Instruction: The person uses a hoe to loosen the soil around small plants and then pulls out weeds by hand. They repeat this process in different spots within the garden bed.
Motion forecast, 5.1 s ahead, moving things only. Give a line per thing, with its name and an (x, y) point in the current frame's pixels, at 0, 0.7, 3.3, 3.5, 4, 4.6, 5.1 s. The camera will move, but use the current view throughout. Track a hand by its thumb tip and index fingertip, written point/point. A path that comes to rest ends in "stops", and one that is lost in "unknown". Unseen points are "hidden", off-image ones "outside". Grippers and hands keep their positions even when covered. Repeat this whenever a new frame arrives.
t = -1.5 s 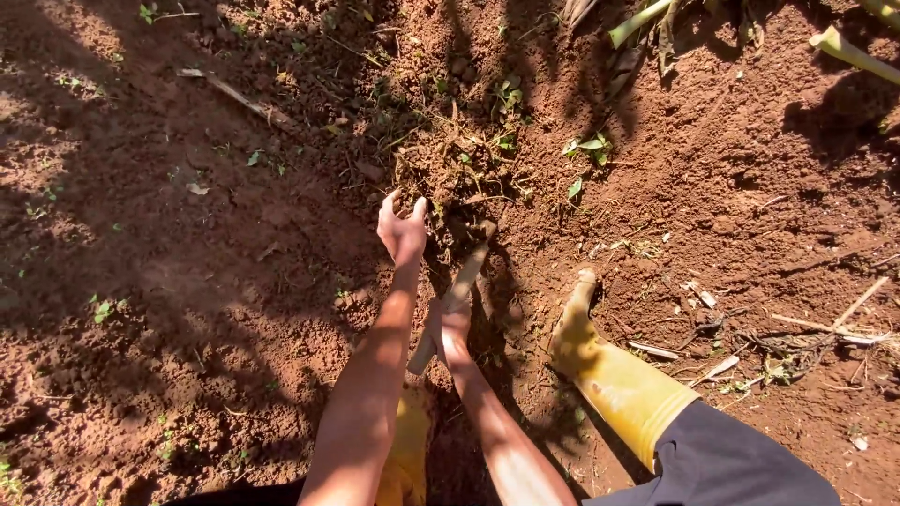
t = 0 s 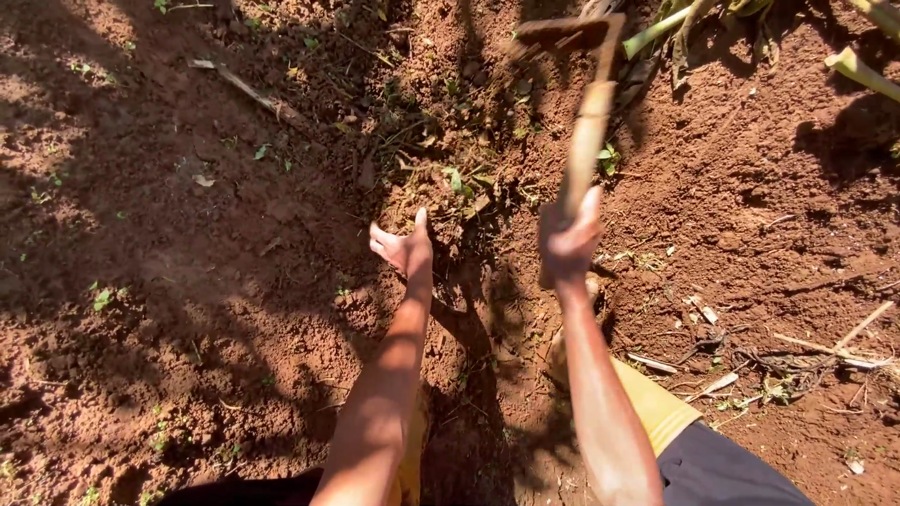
short wooden-handled hoe: (589, 138) (475, 250) (521, 52) (473, 103) (485, 206) (519, 220) (501, 248)
clump of weeds and soil: (443, 200) (445, 173) (429, 200) (429, 200) (429, 195) (454, 188) (452, 186)
left hand: (421, 206)/(375, 222) (455, 189)/(413, 196) (449, 255)/(436, 242) (433, 250)/(429, 243) (414, 231)/(425, 237) (389, 239)/(393, 247) (424, 196)/(410, 218)
right hand: (531, 206)/(563, 190) (465, 285)/(479, 271) (514, 140)/(528, 121) (471, 168)/(478, 167) (471, 245)/(482, 231) (510, 267)/(522, 256) (517, 267)/(497, 264)

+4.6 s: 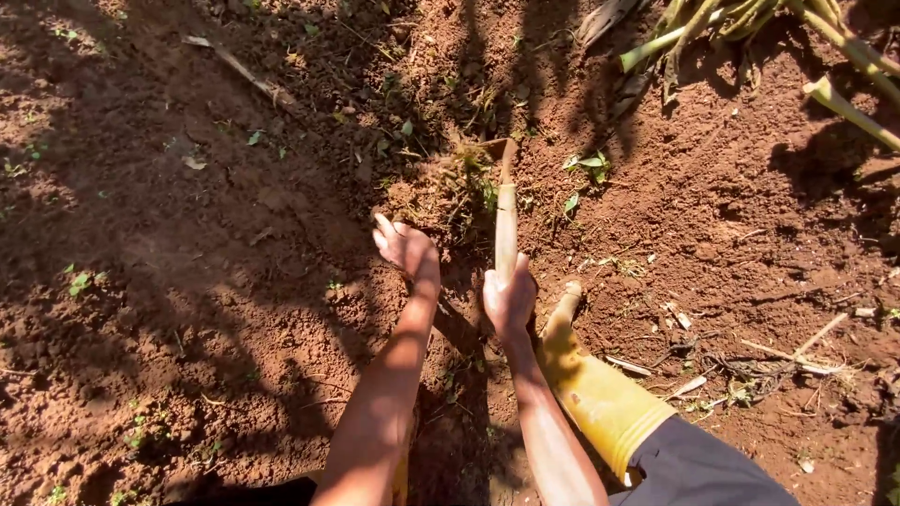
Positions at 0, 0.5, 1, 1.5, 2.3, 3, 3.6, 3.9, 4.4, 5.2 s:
short wooden-handled hoe: (506, 225) (487, 252) (516, 227) (467, 230) (467, 237) (461, 242) (467, 256) (474, 257) (476, 242) (476, 242)
clump of weeds and soil: (444, 190) (443, 188) (438, 187) (430, 186) (440, 160) (429, 171) (440, 170) (446, 169) stops
left hand: (375, 238)/(380, 247) (414, 196)/(397, 218) (428, 212)/(388, 229) (429, 208)/(399, 222) (453, 198)/(430, 202) (448, 216)/(394, 199) (438, 197)/(445, 201) (460, 183)/(451, 181) (417, 210)/(389, 192) (460, 200)/(436, 180)
right hand: (495, 270)/(508, 260) (502, 271)/(483, 268) (492, 261)/(509, 254) (474, 239)/(459, 257) (450, 255)/(461, 256) (456, 257)/(456, 253) (470, 255)/(460, 255) (464, 256)/(461, 254) (459, 250)/(464, 248) (459, 250)/(463, 249)

